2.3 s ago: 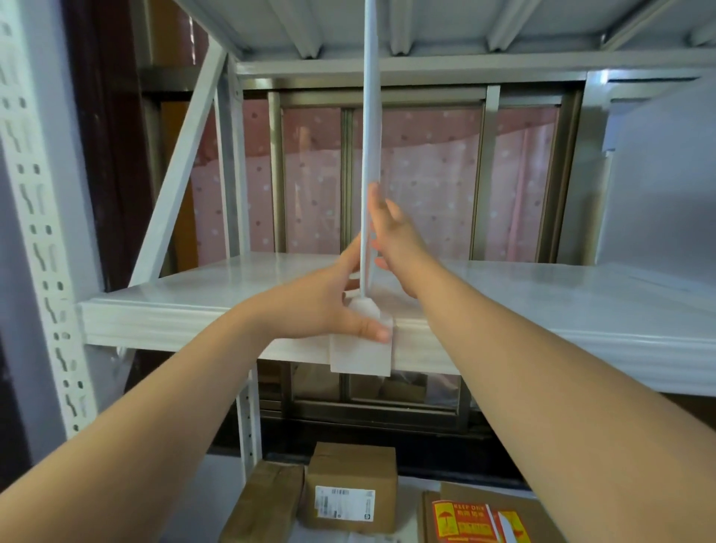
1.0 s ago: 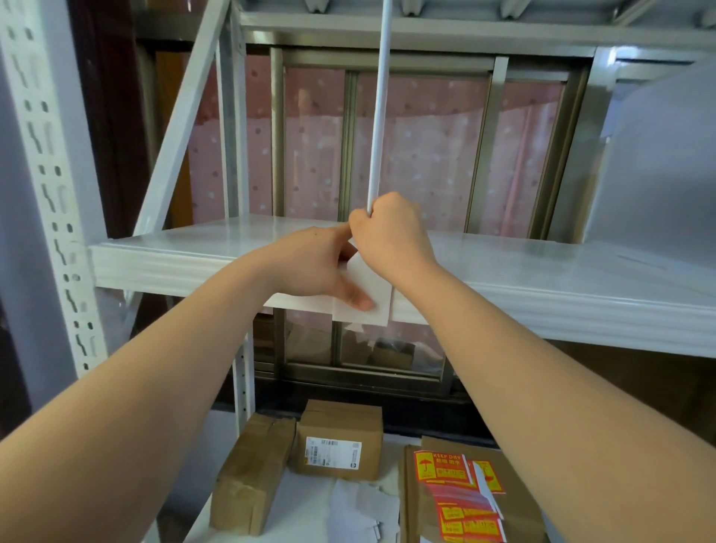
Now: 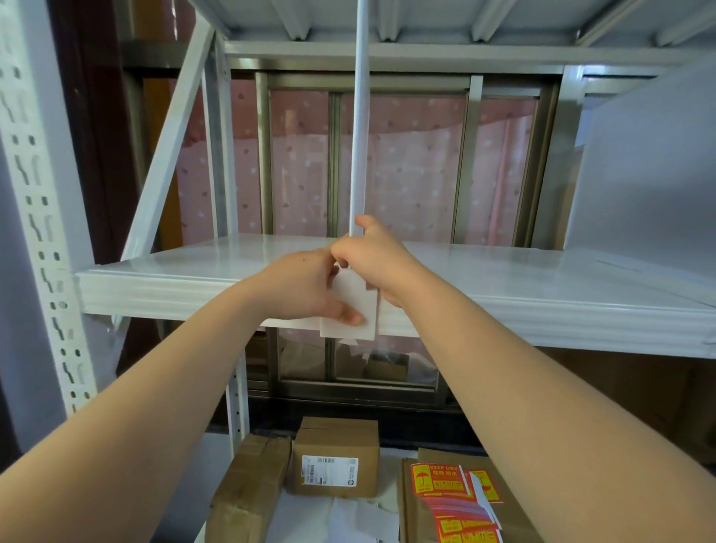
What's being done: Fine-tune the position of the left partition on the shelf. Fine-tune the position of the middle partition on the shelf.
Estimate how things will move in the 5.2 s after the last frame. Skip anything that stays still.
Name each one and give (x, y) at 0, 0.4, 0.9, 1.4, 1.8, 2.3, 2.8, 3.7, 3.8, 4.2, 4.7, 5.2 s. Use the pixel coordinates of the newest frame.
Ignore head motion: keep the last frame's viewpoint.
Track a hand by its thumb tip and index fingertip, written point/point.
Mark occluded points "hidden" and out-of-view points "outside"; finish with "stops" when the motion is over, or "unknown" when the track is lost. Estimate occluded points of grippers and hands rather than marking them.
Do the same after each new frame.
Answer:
translucent white shelf partition: (361, 137) (358, 140) (358, 131) (361, 129) (380, 156) stops
translucent white shelf partition: (649, 176) (649, 176) (649, 176) (649, 176) (649, 176) (649, 176) outside outside outside outside outside outside
left hand: (365, 317)/(353, 256) (367, 314)/(357, 255) (366, 314)/(357, 260) (361, 252)/(349, 211) (484, 188)/(502, 181) outside outside outside outside outside/(709, 296) outside outside/(715, 308)
right hand: (339, 257)/(351, 213) (340, 259)/(349, 210) (336, 254)/(352, 216) (337, 226)/(352, 200) (459, 197)/(440, 199) outside/(708, 233) outside outside outside outside outside outside

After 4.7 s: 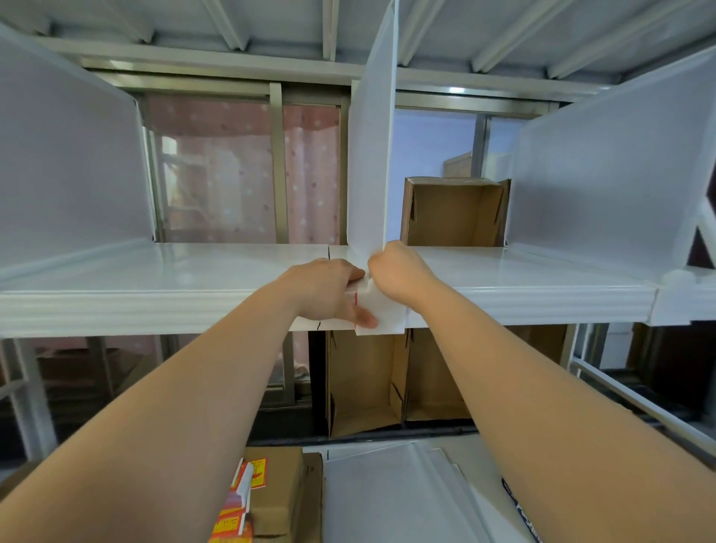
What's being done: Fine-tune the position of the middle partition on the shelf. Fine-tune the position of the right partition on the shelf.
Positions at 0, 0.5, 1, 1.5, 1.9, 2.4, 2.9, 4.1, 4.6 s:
translucent white shelf partition: (373, 148) (373, 149) (372, 152) (371, 170) stops
translucent white shelf partition: (604, 166) (604, 166) (604, 166) (604, 166) (604, 166) (576, 177) (571, 169) (571, 164) (571, 159)
left hand: (379, 321)/(365, 290) (380, 320)/(364, 286) (379, 319)/(379, 243) (451, 242)/(469, 241) (622, 279)/(623, 247) (697, 315)/(656, 277) (664, 317)/(629, 279) (664, 314)/(637, 271) (648, 297)/(636, 244)
right hand: (381, 264)/(380, 271) (375, 263)/(379, 277) (362, 262)/(377, 283) (445, 249)/(441, 267) (637, 227)/(624, 218) (704, 232)/(707, 221) (655, 263)/(658, 268) (656, 234)/(648, 262) (665, 248)/(664, 229)

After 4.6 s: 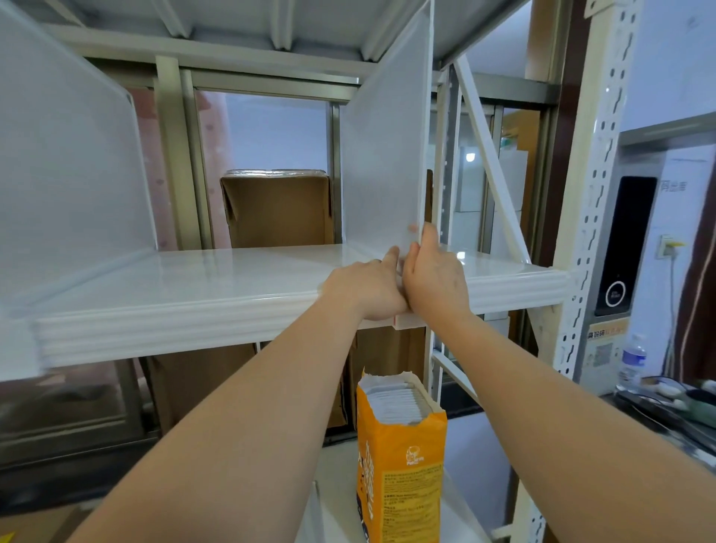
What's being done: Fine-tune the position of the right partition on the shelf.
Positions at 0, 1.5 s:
left hand: (404, 297)/(402, 238) (402, 292)/(399, 215)
right hand: (405, 242)/(414, 221) (402, 257)/(409, 254)

